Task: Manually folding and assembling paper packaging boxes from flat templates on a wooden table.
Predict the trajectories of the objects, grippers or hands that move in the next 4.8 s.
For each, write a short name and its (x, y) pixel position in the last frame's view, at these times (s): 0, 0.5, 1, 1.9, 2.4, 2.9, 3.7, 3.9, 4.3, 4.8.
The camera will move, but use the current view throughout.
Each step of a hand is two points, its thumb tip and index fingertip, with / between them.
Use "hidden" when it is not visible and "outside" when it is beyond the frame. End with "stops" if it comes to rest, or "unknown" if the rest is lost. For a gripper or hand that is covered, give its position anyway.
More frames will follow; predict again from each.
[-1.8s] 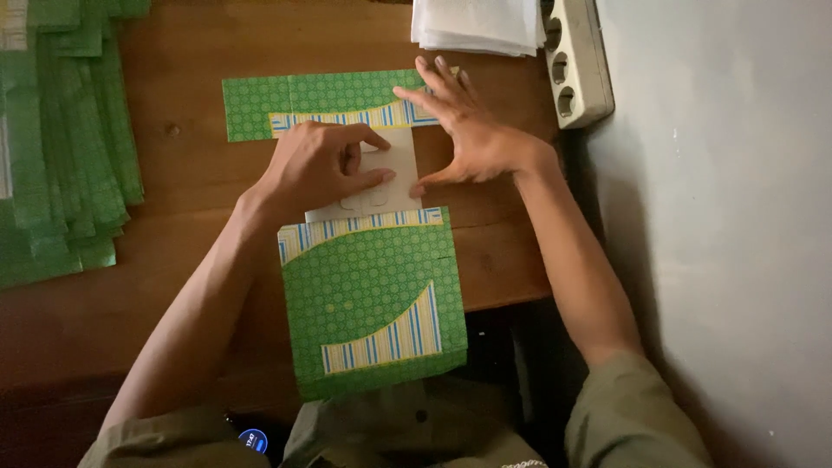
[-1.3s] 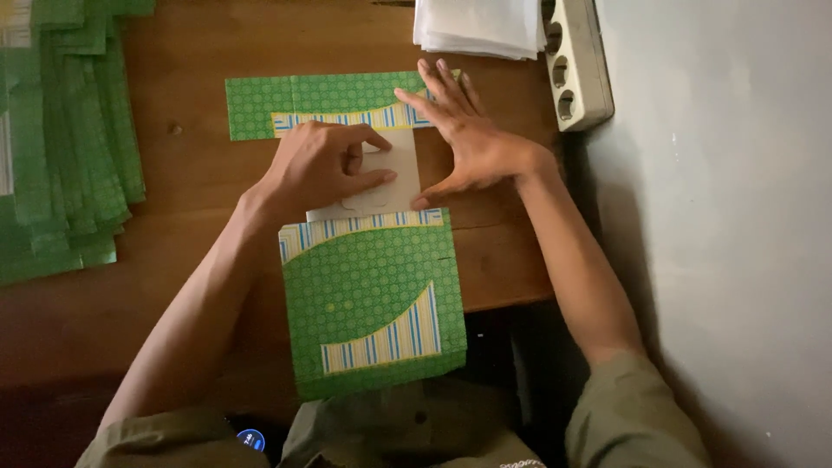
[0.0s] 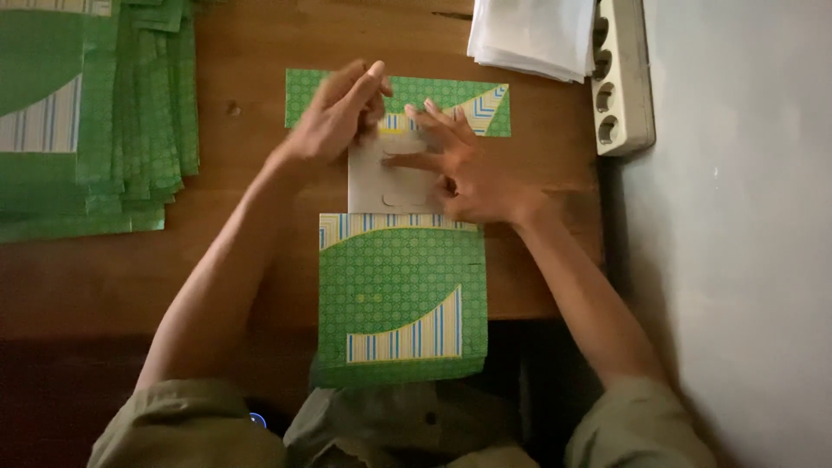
left hand: (378, 71)/(383, 98) (351, 152)/(342, 108) (350, 224)/(355, 106) (351, 149)/(347, 98) (349, 144)/(349, 94) (352, 195)/(350, 89) (348, 145)/(349, 91) (344, 126)/(350, 73) (353, 146)/(348, 66) (354, 216)/(352, 80)
right hand: (443, 194)/(383, 161) (443, 181)/(384, 162) (443, 181)/(383, 160) (472, 237)/(451, 214) (555, 352)/(551, 311) (637, 401)/(601, 425) (413, 149)/(442, 166) (413, 146)/(443, 167) (402, 159)/(439, 169) (403, 160)/(439, 171)

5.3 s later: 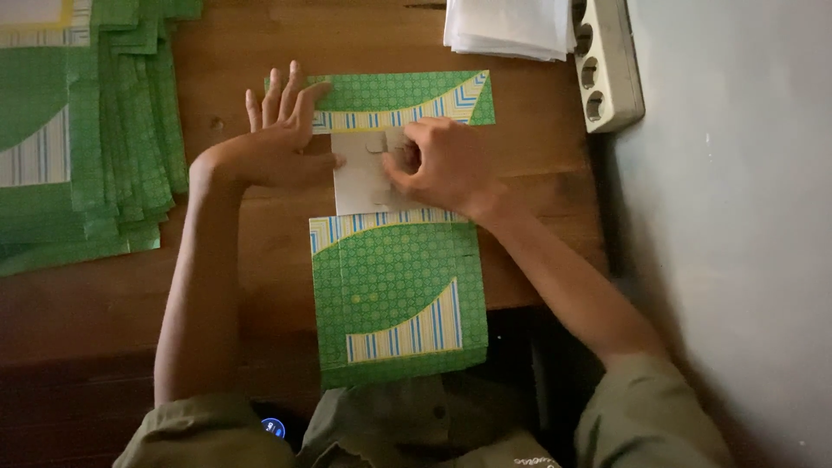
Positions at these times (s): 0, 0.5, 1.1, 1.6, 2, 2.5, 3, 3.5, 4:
green patterned paper box template: (394, 235) (394, 232) (361, 231) outside (388, 233) (384, 232) (379, 235) (340, 157) (353, 182)
left hand: (336, 162)/(329, 91) (400, 164)/(318, 81) (238, 142)/(226, 176) (238, 268)/(255, 201) (486, 313)/(485, 299) (458, 198)/(449, 113) (449, 197)/(440, 120) (414, 120)/(419, 58) (456, 252)/(444, 137)
right hand: (386, 161)/(414, 168) (482, 131)/(504, 144) (471, 120)/(495, 134) (512, 47)/(511, 94) (534, 48)/(504, 111) (495, 98)/(496, 111) (494, 98)/(494, 104) (520, 57)/(517, 91) (492, 104)/(521, 100)

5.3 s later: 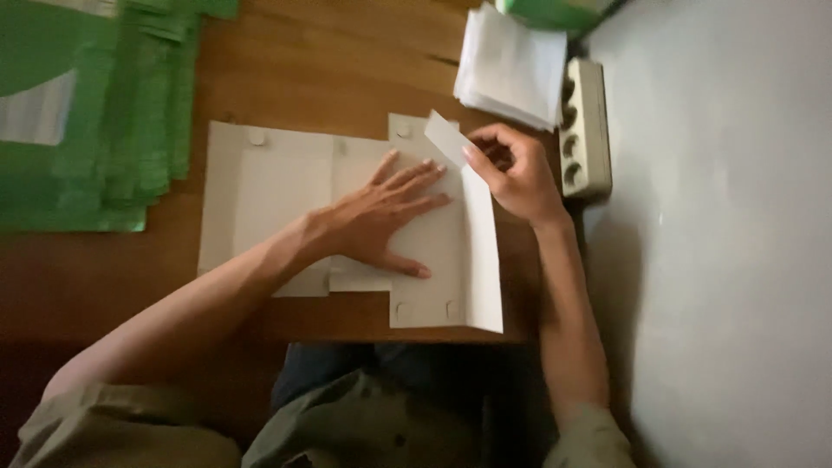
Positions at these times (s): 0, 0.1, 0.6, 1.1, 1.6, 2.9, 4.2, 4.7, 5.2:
left hand: (428, 282)/(454, 202) (427, 284)/(454, 203) (436, 278)/(455, 171) (441, 234)/(440, 164) (439, 229)/(456, 191) (446, 253)/(459, 189) stops
right hand: (466, 149)/(468, 140) (469, 144)/(467, 142) (468, 162)/(467, 139) (458, 167)/(462, 152) (464, 177)/(475, 152) (456, 279)/(458, 149) (461, 216)/(471, 149) (459, 270)/(463, 150) (457, 237)/(459, 152)

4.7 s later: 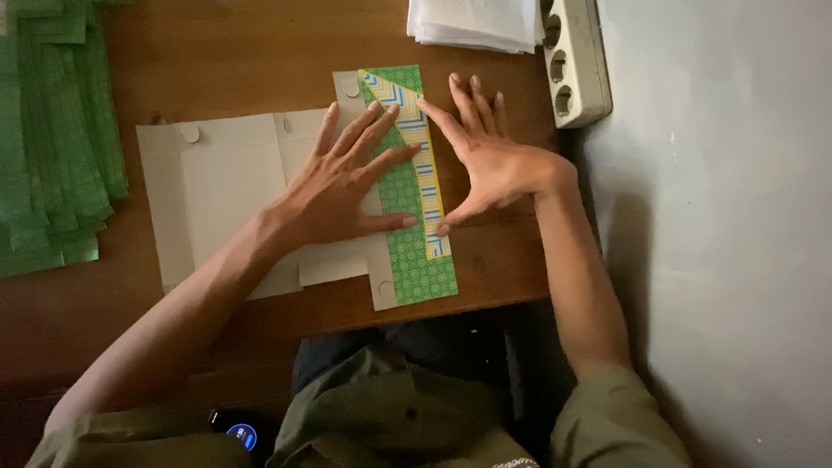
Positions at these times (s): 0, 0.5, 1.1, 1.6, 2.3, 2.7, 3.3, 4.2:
green patterned paper box template: (321, 196) (321, 196) (321, 196) (321, 196) (320, 198) (323, 199) (321, 197) (285, 116)
left hand: (416, 222)/(421, 148) (415, 223)/(420, 149) (415, 223)/(420, 145) (416, 223)/(422, 148) (411, 200)/(397, 100) (396, 173)/(375, 84) (391, 167)/(372, 81) (144, 66)/(152, 74)
right hand: (437, 239)/(419, 99) (429, 202)/(416, 102) (428, 132)/(434, 87) (431, 205)/(427, 91) (435, 146)/(398, 116) (416, 178)/(393, 187) (470, 131)/(468, 159) (545, 52)/(565, 58)

